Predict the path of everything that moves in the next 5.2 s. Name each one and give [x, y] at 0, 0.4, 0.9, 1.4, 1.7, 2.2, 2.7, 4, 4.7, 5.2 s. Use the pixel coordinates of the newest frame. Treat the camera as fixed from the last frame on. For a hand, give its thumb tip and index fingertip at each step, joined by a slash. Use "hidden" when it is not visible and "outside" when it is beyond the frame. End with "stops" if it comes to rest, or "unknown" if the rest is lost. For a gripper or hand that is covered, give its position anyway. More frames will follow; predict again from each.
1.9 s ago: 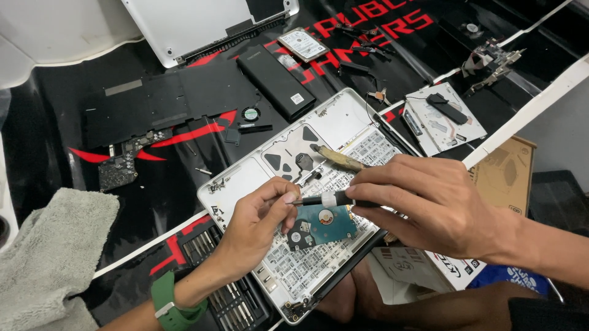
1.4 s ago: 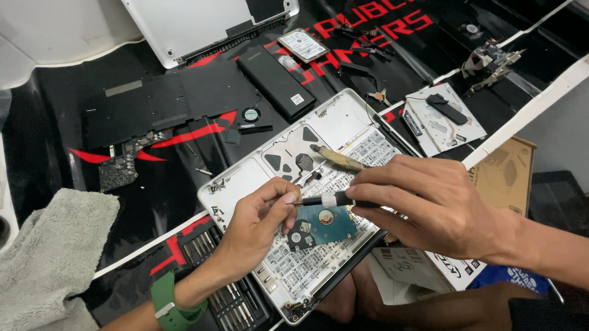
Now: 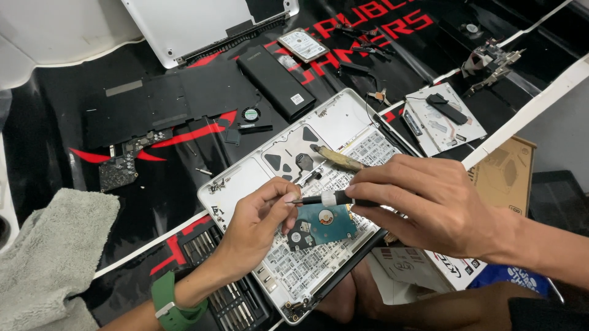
right hand: [348, 210]/[350, 190] [349, 210]/[350, 190] [349, 210]/[350, 189] [349, 211]/[349, 189] [350, 212]/[351, 189] [350, 212]/[351, 189] [352, 209]/[351, 188] [356, 207]/[355, 186] [353, 203]/[355, 185] [358, 202]/[361, 184]

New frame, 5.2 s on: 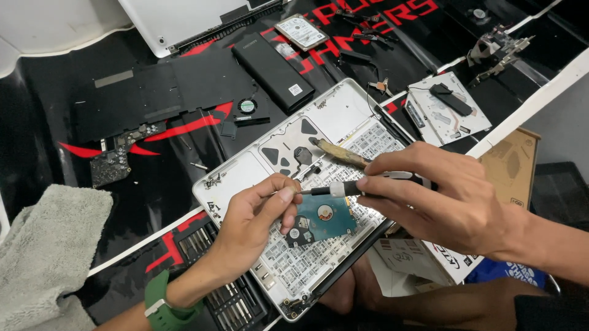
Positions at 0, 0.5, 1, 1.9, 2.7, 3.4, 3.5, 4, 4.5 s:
right hand: [359, 200]/[362, 182] [358, 200]/[361, 181] [359, 200]/[362, 181] [360, 201]/[362, 180] [374, 210]/[360, 176] [353, 198]/[357, 174] stops

